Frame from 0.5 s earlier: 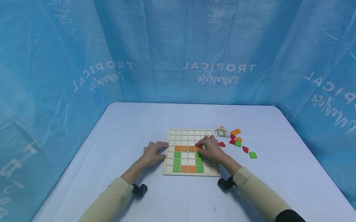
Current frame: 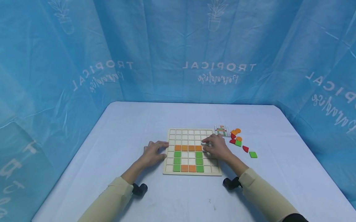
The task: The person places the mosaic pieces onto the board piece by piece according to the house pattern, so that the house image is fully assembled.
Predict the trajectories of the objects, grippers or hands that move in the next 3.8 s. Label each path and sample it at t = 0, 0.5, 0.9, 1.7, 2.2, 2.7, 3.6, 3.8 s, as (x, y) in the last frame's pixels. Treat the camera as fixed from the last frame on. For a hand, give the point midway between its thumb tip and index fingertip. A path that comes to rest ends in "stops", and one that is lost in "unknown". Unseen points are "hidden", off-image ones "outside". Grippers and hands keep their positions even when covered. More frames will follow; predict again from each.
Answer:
red quarter-circle tile: (245, 149) (245, 149) (245, 149) (241, 151) (239, 151) (238, 155) stops
right hand: (199, 145) (225, 145) (242, 146) (237, 151) (234, 152) (236, 157) (234, 154) (233, 154)

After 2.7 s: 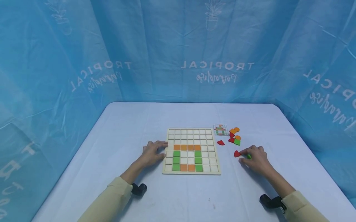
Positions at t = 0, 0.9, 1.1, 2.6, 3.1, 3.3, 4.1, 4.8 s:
red quarter-circle tile: (237, 154) (236, 154) (235, 154) (171, 147) stops
right hand: (235, 156) (233, 153) (232, 153) (169, 146) (168, 147) (168, 147) (175, 143) (213, 143)

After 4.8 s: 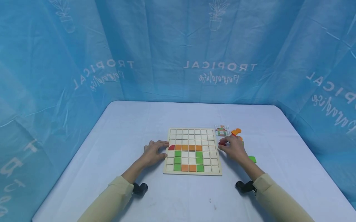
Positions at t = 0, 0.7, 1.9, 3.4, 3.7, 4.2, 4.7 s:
red quarter-circle tile: (221, 144) (222, 143) (223, 141) (209, 144) (205, 146) stops
right hand: (215, 144) (221, 147) (220, 140) (204, 145) (200, 146) stops

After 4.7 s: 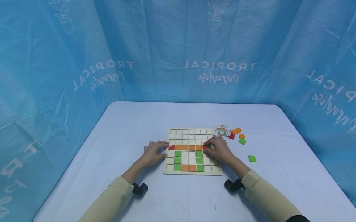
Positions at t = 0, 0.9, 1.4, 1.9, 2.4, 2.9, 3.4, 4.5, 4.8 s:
red quarter-circle tile: (231, 137) (231, 137) (231, 137) (231, 137) (231, 137) (223, 135) (190, 138) (179, 141) (179, 142)
right hand: (200, 147) (222, 139) (230, 138) (229, 137) (229, 138) (221, 136) (188, 138) (176, 140) (176, 141)

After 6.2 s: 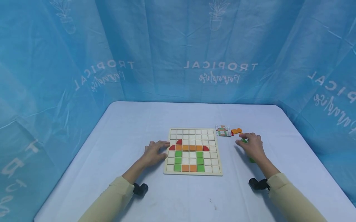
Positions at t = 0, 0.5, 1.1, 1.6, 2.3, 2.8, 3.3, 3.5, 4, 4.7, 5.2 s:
green square tile: (244, 141) (243, 141) (243, 142) (241, 141) (210, 136) (189, 137) (185, 139) stops
right hand: (234, 139) (241, 141) (240, 142) (239, 141) (208, 136) (187, 137) (182, 140) (183, 140) (183, 141) (194, 138) (225, 146)

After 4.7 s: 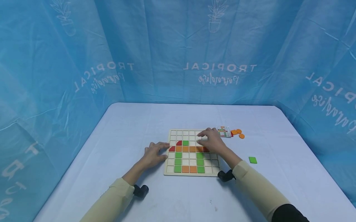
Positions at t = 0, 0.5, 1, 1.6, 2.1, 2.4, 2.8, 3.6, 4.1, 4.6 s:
green square tile: (253, 160) (252, 159) (252, 159) (253, 160) (253, 161) (249, 158) (227, 148) (195, 140) (191, 143) (191, 143)
right hand: (194, 138) (225, 146) (242, 157) (247, 160) (247, 160) (244, 158) (222, 148) (190, 141) (187, 142) (187, 143)

